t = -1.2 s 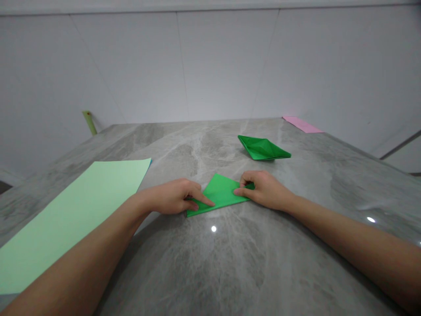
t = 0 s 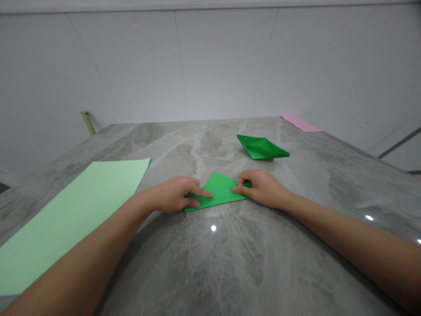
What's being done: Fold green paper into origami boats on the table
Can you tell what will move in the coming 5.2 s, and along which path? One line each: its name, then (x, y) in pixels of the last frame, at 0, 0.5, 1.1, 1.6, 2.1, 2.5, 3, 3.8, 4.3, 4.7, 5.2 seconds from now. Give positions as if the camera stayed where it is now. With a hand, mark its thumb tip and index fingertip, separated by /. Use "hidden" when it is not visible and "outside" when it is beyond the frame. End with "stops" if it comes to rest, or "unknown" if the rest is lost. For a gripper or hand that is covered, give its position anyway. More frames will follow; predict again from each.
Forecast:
partly folded green origami paper: (219, 190) (219, 191) (220, 190) (225, 203) (223, 190) stops
left hand: (200, 205)/(214, 200) (197, 203)/(213, 208) (196, 209)/(216, 201) (216, 233)/(230, 224) (212, 216)/(225, 208) stops
right hand: (233, 189)/(242, 191) (233, 189)/(242, 191) (233, 189)/(241, 191) (238, 193)/(244, 191) (224, 243)/(212, 229) (223, 250)/(209, 236) (224, 251)/(208, 236) (223, 250)/(204, 238) (222, 249)/(204, 239) (222, 243)/(210, 237) (223, 238)/(212, 233)

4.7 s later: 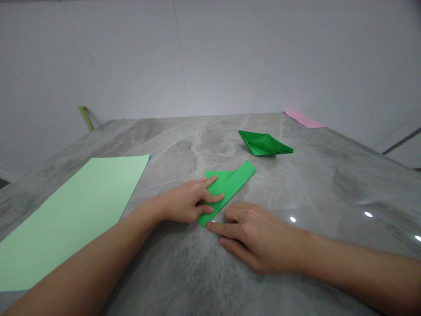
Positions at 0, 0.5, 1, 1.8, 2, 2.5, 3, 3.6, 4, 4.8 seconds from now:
left hand: (211, 213)/(225, 203) (210, 213)/(226, 202) (208, 210)/(226, 200) (206, 209)/(225, 201) (206, 209)/(225, 203) (205, 208)/(224, 200) (203, 211)/(226, 206) (204, 207)/(225, 202) (209, 200)/(222, 187) (212, 200)/(208, 203)
right hand: (223, 242)/(211, 235) (224, 236)/(213, 230) (225, 235)/(211, 225) (223, 231)/(211, 223) stops

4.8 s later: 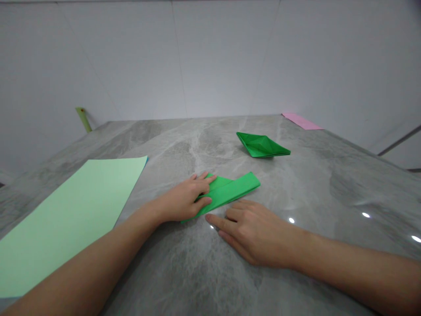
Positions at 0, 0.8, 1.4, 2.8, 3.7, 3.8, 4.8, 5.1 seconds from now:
left hand: (210, 202)/(206, 205) (213, 200)/(214, 201) (214, 201)/(212, 204) stops
right hand: (222, 233)/(210, 222) (221, 232)/(215, 219) (225, 227)/(219, 216) (229, 224)/(224, 215) (237, 218)/(234, 216) (238, 218)/(235, 216) (247, 209)/(245, 205) (252, 203)/(260, 210)

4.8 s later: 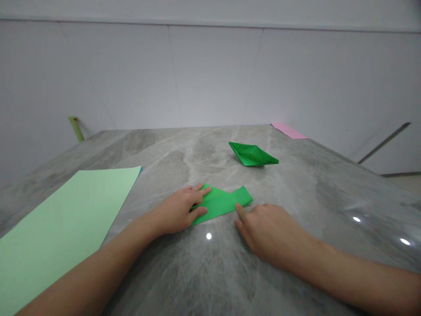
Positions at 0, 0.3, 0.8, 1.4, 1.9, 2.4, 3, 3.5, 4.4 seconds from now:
partly folded green origami paper: (213, 202) (213, 202) (213, 202) (211, 192) (212, 184) (210, 185) (202, 191) (225, 183) (228, 185)
left hand: (206, 211)/(206, 212) (206, 210)/(204, 213) (209, 211)/(215, 207) (197, 208)/(211, 201) (218, 220)/(218, 196) (212, 217)/(187, 193) (205, 205)/(203, 195) (205, 197)/(213, 189) (217, 210)/(229, 198)
right hand: (240, 218)/(238, 215) (244, 212)/(252, 219) (230, 218)/(225, 204) (223, 223)/(232, 192) (218, 222)/(219, 194) (219, 215)/(237, 190) (224, 211)/(224, 185) (218, 211)/(218, 191) (227, 207)/(224, 215)

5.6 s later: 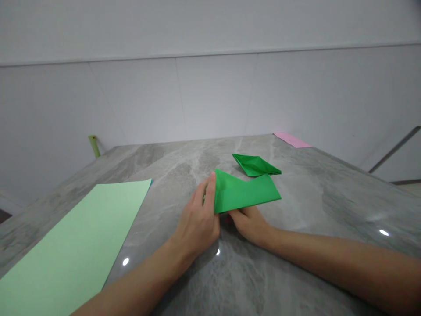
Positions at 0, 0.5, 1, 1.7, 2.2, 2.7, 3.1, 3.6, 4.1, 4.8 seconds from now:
partly folded green origami paper: (229, 193) (225, 202) (223, 202) (215, 202) (219, 209) (214, 203) (214, 200) (211, 204) (210, 207) (208, 209)
left hand: (211, 208)/(216, 174) (207, 219)/(210, 173) (212, 218)/(201, 173) (204, 209)/(207, 179) (208, 209)/(217, 186) (207, 197)/(216, 180) (207, 201)/(213, 177) (201, 192)/(208, 187) (201, 199)/(210, 194) (201, 211)/(207, 199)
right hand: (223, 203)/(216, 207) (208, 204)/(203, 206) unknown

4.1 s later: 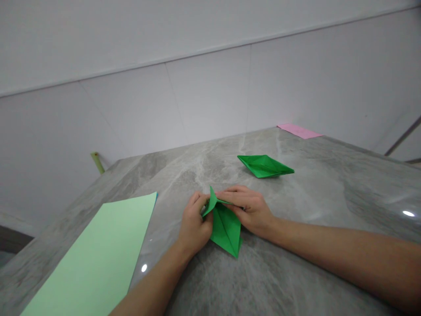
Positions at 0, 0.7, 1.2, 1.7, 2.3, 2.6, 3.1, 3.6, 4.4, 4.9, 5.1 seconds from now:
partly folded green origami paper: (222, 221) (220, 225) (217, 230) (217, 228) (222, 225) (225, 226) (223, 226) (223, 229) (217, 244) (222, 212) (224, 217)
left hand: (210, 212)/(219, 206) (212, 227)/(217, 213) (208, 208)/(210, 218) (211, 210)/(212, 219) (212, 211)/(221, 205) (210, 212)/(219, 207) (211, 211)/(217, 206) (211, 213)/(220, 209) (213, 214)/(209, 192) (204, 201)/(206, 192) (217, 218)/(209, 190)
right hand: (226, 202)/(213, 197) (227, 211)/(210, 208) (227, 218)/(210, 223) (220, 234)/(223, 240) (221, 215)/(223, 216) (222, 216)/(225, 220) (224, 216)/(229, 222) (227, 211)/(223, 214) (231, 231)/(218, 213) (228, 202)/(234, 209) (227, 199)/(236, 208)

